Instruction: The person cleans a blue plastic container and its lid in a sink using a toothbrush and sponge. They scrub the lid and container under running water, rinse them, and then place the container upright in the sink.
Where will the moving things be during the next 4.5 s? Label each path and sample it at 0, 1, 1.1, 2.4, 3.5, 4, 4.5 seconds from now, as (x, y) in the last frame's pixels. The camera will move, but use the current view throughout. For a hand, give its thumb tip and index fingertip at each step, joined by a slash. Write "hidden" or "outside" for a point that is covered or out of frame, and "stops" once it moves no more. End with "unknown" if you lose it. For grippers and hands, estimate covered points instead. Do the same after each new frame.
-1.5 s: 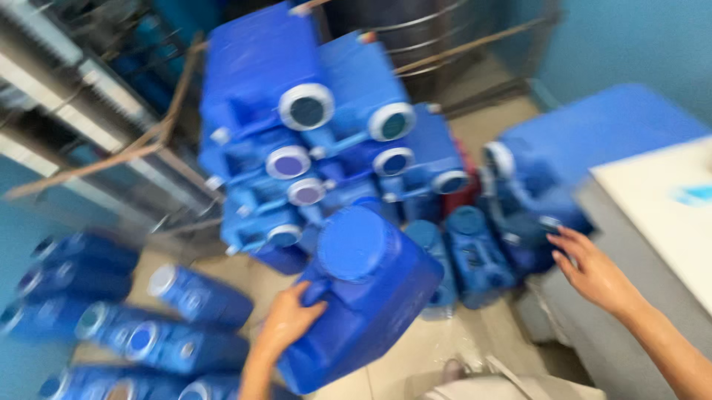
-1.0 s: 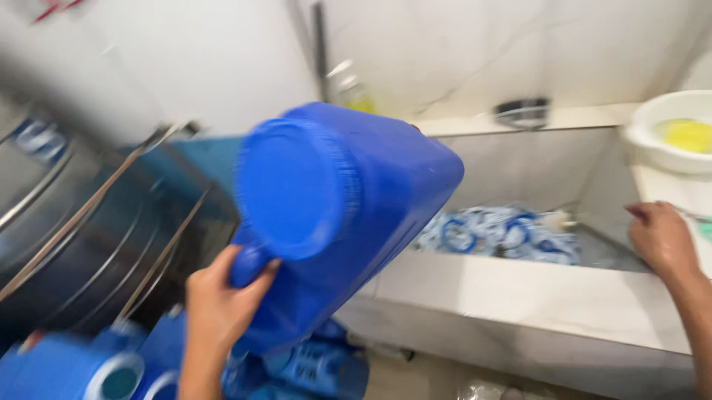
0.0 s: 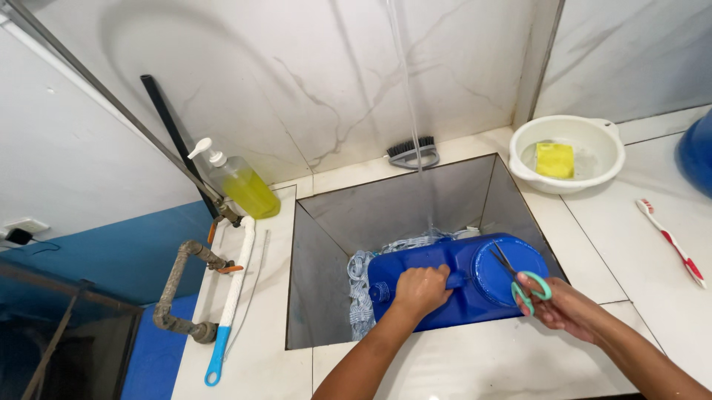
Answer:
blue plastic water container: (456, 287) (450, 290) (444, 287) (442, 292) (412, 282) (404, 263) (393, 289)
round blue lid: (510, 270) (499, 278) (494, 274) (498, 278) (436, 239) (373, 195) (395, 282)
scissors with teal handles: (520, 279) (515, 282) (508, 276) (516, 276) (485, 225) (456, 218) (476, 229)
blue plastic seal strip: hidden hidden hidden hidden hidden (417, 224) (384, 323)
left hand: (449, 290)/(438, 280) (438, 293)/(430, 285) (438, 293)/(430, 284) (443, 295)/(434, 287) (396, 278)/(383, 271) (369, 242)/(357, 244) (348, 293)/(342, 281)
right hand: (516, 273)/(520, 306) (515, 263)/(513, 301) (522, 265)/(518, 302) (526, 260)/(509, 292) (494, 236)/(502, 224) (466, 213)/(470, 210) (472, 224)/(471, 229)

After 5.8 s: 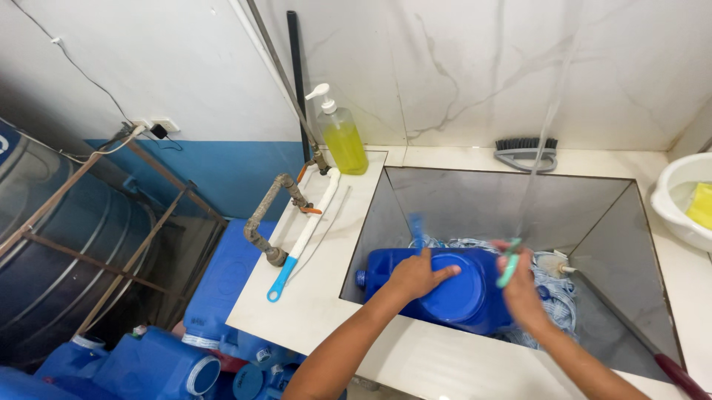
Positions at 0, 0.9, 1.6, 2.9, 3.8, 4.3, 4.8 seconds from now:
blue plastic water container: (436, 291) (457, 288) stops
round blue lid: (453, 288) (543, 232) (529, 213) (555, 201) (561, 211) (578, 220) (570, 208)
scissors with teal handles: (510, 262) (616, 213) (603, 183) (711, 332) stops
yellow sponge: (701, 204) (701, 204) (701, 204) (693, 200) (601, 177) (583, 169) (601, 147)
blue plastic seal strip: (417, 231) hidden (568, 185) hidden hidden hidden (541, 268)
left hand: (460, 269)/(430, 255) (549, 222)/(536, 202) (536, 207)/(533, 180) (548, 172)/(551, 179) (539, 183)/(566, 193) (549, 172)/(587, 188) (552, 177)/(569, 183)
right hand: (500, 256)/(500, 244) (582, 227)/(600, 215) (596, 198)/(609, 191) (669, 206)/(700, 194) (574, 194)/(578, 190) (579, 181)/(573, 181) (595, 157)/(600, 151)

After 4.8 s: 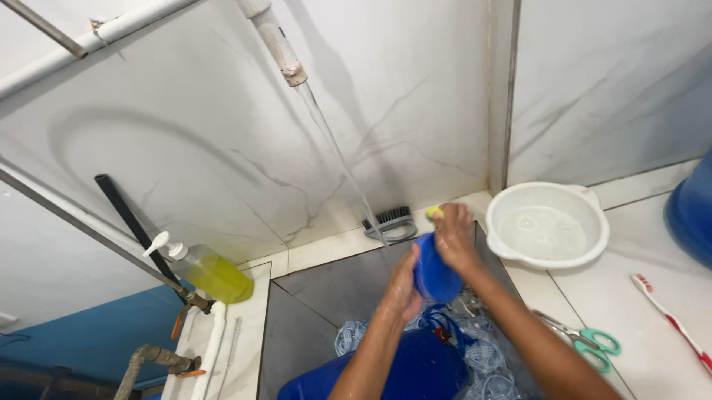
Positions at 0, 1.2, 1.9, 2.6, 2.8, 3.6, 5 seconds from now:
round blue lid: (437, 269) (447, 269) (441, 257) (429, 242) (423, 237) (448, 293) (401, 253)
yellow sponge: (435, 213) (528, 236) stops
red and white toothbrush: (672, 320) (467, 307) (477, 307) (461, 282) (468, 281) (480, 271) (410, 260)
left hand: (411, 247)/(430, 244) (436, 258)/(437, 250) (418, 256)/(432, 249) (409, 252)/(421, 239) (405, 249)/(418, 234) (429, 302)/(435, 265) (360, 233)/(395, 227)
right hand: (438, 218)/(441, 210) (508, 337)/(483, 299) (513, 329)/(490, 296) (477, 306)/(470, 278) (479, 302)/(478, 275) (519, 285)/(498, 263) (443, 289)/(425, 252)

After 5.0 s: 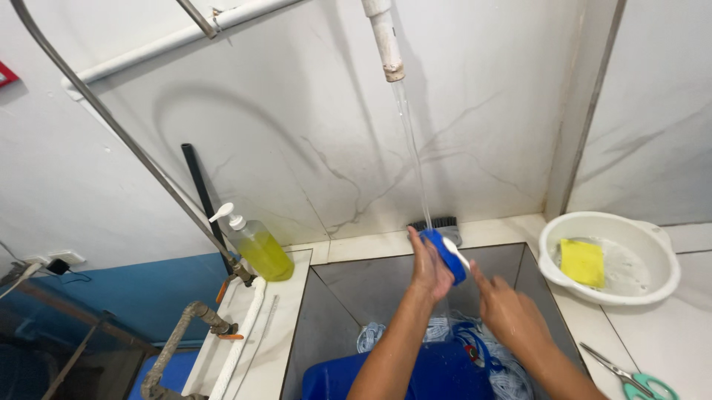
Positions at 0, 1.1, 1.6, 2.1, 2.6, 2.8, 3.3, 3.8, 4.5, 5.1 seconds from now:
blue plastic water container: (406, 376) (406, 376) (406, 376) (406, 376) (406, 376) (406, 376) (406, 376) (404, 356) (433, 332) (426, 323)
round blue lid: (444, 257) (449, 265) (421, 264) (412, 265) (454, 246) (449, 252) (422, 247) (475, 271) outside hidden
yellow sponge: (582, 262) (582, 262) (582, 262) (582, 262) (582, 262) (582, 262) (582, 262) (582, 262) (582, 262) (449, 252)
red and white toothbrush: (462, 259) (478, 260) (441, 286) (471, 274) (682, 380) (632, 347) stops
left hand: (408, 230)/(440, 231) (430, 236)/(460, 246) (409, 238)/(421, 246) (382, 249)/(409, 247) (436, 240)/(435, 235) (429, 240)/(432, 242) (344, 357)/(342, 349) (386, 339)/(373, 332) (424, 297)/(408, 295) (416, 290)/(404, 301)
right hand: (485, 297)/(471, 257) (494, 280)/(487, 262) (462, 302)/(467, 295) (483, 284)/(488, 287) (634, 347)/(639, 322) (488, 300)/(473, 269) (433, 255)/(429, 249) (466, 265)/(456, 252) (621, 305)/(629, 293) (448, 259)/(456, 245)

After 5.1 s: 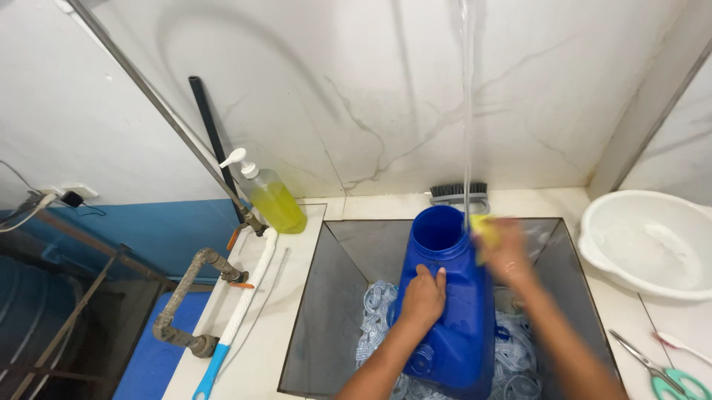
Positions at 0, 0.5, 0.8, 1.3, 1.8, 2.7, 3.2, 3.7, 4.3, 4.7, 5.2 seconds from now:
blue plastic water container: (447, 306) (442, 309) (438, 316) (433, 313) (443, 318) (467, 320) (451, 312) (450, 310) (430, 297) (419, 306) (404, 303)
yellow sponge: (483, 231) (420, 255) (422, 261) (421, 232) (425, 257) (468, 277) (492, 254) (492, 253) (406, 310) (415, 279) (421, 239)
left hand: (439, 268)/(424, 277) (411, 270)/(406, 282) (405, 279)/(400, 289) (408, 284)/(399, 294) (418, 293)/(403, 288) (463, 302)/(444, 288) (452, 268)/(439, 279) (446, 264)/(437, 275) (387, 256)/(386, 271) (374, 267)/(377, 278) (345, 276)/(355, 291)
right hand: (478, 236)/(490, 221) (428, 264)/(419, 255) (424, 264)/(421, 259) (420, 242)/(431, 230) (431, 252)/(426, 253) (471, 275)/(473, 274) (489, 261)/(501, 251) (491, 268)/(496, 257) (411, 331)/(399, 310) (427, 284)/(423, 278) (424, 245)/(420, 241)

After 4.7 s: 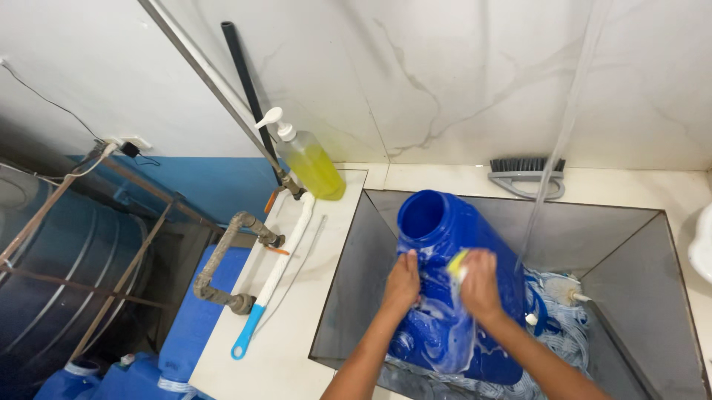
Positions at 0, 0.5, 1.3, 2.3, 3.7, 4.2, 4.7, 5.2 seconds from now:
blue plastic water container: (458, 289) (442, 281) (452, 282) (493, 308) (462, 291) (447, 292) (456, 297) (484, 311)
yellow sponge: (457, 264) (468, 216) (477, 286) (483, 270) (504, 255) (467, 215) (469, 208) outside
left hand: (411, 246)/(414, 256) (378, 253)/(388, 268) (396, 253)/(409, 268) (467, 263)/(454, 268) (430, 271)/(419, 253) (401, 238)/(395, 235) (428, 242)/(418, 237) (480, 281)/(473, 254)
right hand: (471, 270)/(467, 263) (471, 222)/(466, 216) (464, 307)/(464, 284) (489, 265)/(481, 262) (505, 258)/(499, 259) (475, 227)/(476, 216) (468, 223)/(470, 212) outside

